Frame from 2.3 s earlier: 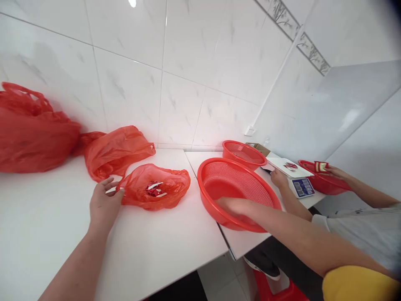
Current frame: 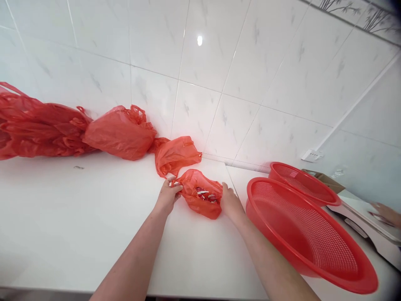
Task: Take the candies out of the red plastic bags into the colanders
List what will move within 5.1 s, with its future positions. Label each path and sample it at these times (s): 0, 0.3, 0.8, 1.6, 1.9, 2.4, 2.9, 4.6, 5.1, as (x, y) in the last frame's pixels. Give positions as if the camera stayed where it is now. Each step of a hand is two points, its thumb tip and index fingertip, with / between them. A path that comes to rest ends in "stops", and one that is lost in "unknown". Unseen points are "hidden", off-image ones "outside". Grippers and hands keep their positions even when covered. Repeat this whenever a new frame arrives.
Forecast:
red plastic bag: (202, 194) (208, 177) (208, 183) (196, 198) (200, 189) (199, 190) (200, 193) (204, 204) (201, 206)
left hand: (185, 185)/(178, 177) (188, 152)/(182, 143) (180, 138)/(179, 133) (184, 210)/(186, 184) (193, 176)/(192, 174) (187, 180)/(187, 177) (189, 182)/(194, 179) (204, 196)/(198, 176) (196, 185)/(193, 191)
right hand: (223, 197)/(220, 187) (242, 170)/(238, 170) (252, 156)/(249, 159) (211, 208)/(214, 181) (212, 177)/(207, 177) (221, 177)/(211, 176) (215, 182)/(210, 180) (210, 182)/(211, 190) (214, 180)/(205, 186)

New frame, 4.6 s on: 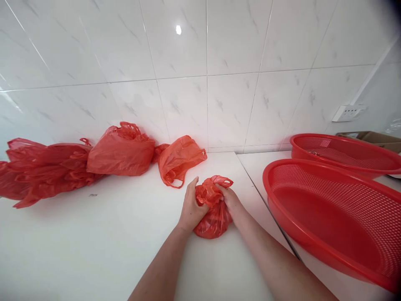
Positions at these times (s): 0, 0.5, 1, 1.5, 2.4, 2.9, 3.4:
red plastic bag: (212, 211) (209, 214) (210, 217) (210, 217) (214, 207) (213, 192) (211, 201)
left hand: (210, 202)/(199, 181) (199, 190)/(199, 198) (203, 193)/(203, 188) (204, 195)/(205, 192) (204, 194)/(203, 196) (188, 185)/(185, 182) (215, 214)/(210, 186)
right hand: (214, 184)/(219, 192) (219, 181)/(210, 189) (208, 201)/(207, 187) (208, 199)/(207, 191) (226, 181)/(223, 178) (237, 177)/(239, 174) (209, 202)/(205, 190)

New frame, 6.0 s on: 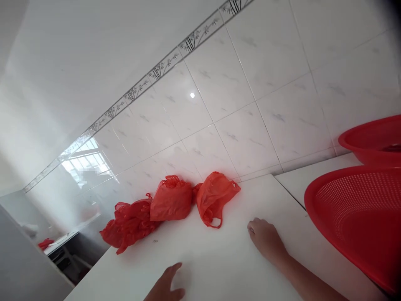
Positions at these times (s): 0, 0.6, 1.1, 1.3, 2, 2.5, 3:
red plastic bag: hidden hidden (213, 215) (222, 224) (240, 200) (249, 215) (249, 213)
orange-red bag holding spare bags: (215, 196) (215, 196) (218, 193) (215, 194) (208, 199) (202, 203) (202, 203)
right hand: (256, 230)/(252, 235) (222, 214)/(220, 212) (219, 213)/(214, 208) (219, 211)/(217, 213) (258, 202)/(255, 199) (266, 208)/(267, 216) (267, 207)/(269, 210)

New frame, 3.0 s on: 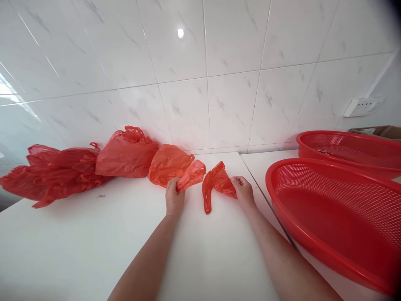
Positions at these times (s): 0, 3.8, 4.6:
red plastic bag: (214, 180) (216, 199) (218, 207)
left hand: (183, 186)/(183, 179) (205, 194)/(206, 183) (201, 211)/(205, 192)
right hand: (232, 178)/(231, 180) (222, 198)/(222, 198) (236, 184)/(236, 193)

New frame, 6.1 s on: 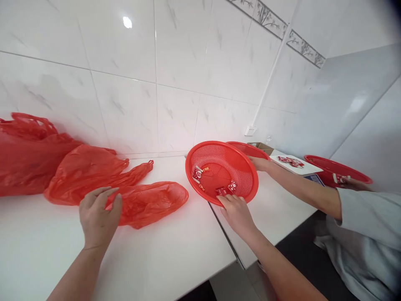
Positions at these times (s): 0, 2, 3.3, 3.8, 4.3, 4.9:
red plastic bag: (149, 203) (154, 209) (160, 206) (160, 206) (160, 207) (157, 208)
red plastic colander: (221, 173) (233, 209) stops
handful of wrapped candies: (227, 189) (166, 197) (153, 201) (153, 201) (153, 201) hidden
handful of wrapped candies: (199, 176) hidden hidden hidden (228, 179) (157, 204)
left hand: (120, 195)/(119, 190) (116, 199)/(112, 197) (120, 201)/(121, 198) stops
right hand: (224, 206)/(218, 199) (162, 201)/(159, 200) unknown

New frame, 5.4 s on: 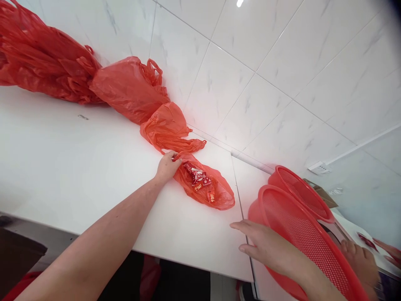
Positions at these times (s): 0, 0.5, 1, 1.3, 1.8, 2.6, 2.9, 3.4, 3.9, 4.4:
left hand: (181, 160)/(181, 158) (182, 160)/(181, 158) (185, 160)/(184, 158) (187, 158)/(189, 151) (196, 181)/(205, 173) (194, 180)/(203, 172) (196, 178)/(203, 170) (196, 177)/(202, 170) (201, 178)/(204, 170) (199, 174)/(201, 175)
right hand: (244, 243)/(231, 224) (219, 199)/(220, 206) (217, 178)/(219, 180) (213, 176)/(210, 175) (219, 175)/(218, 180) (218, 180)/(214, 181) (216, 178)/(216, 174) (201, 190)/(201, 187) (210, 184)/(215, 185) (216, 183)/(213, 177)

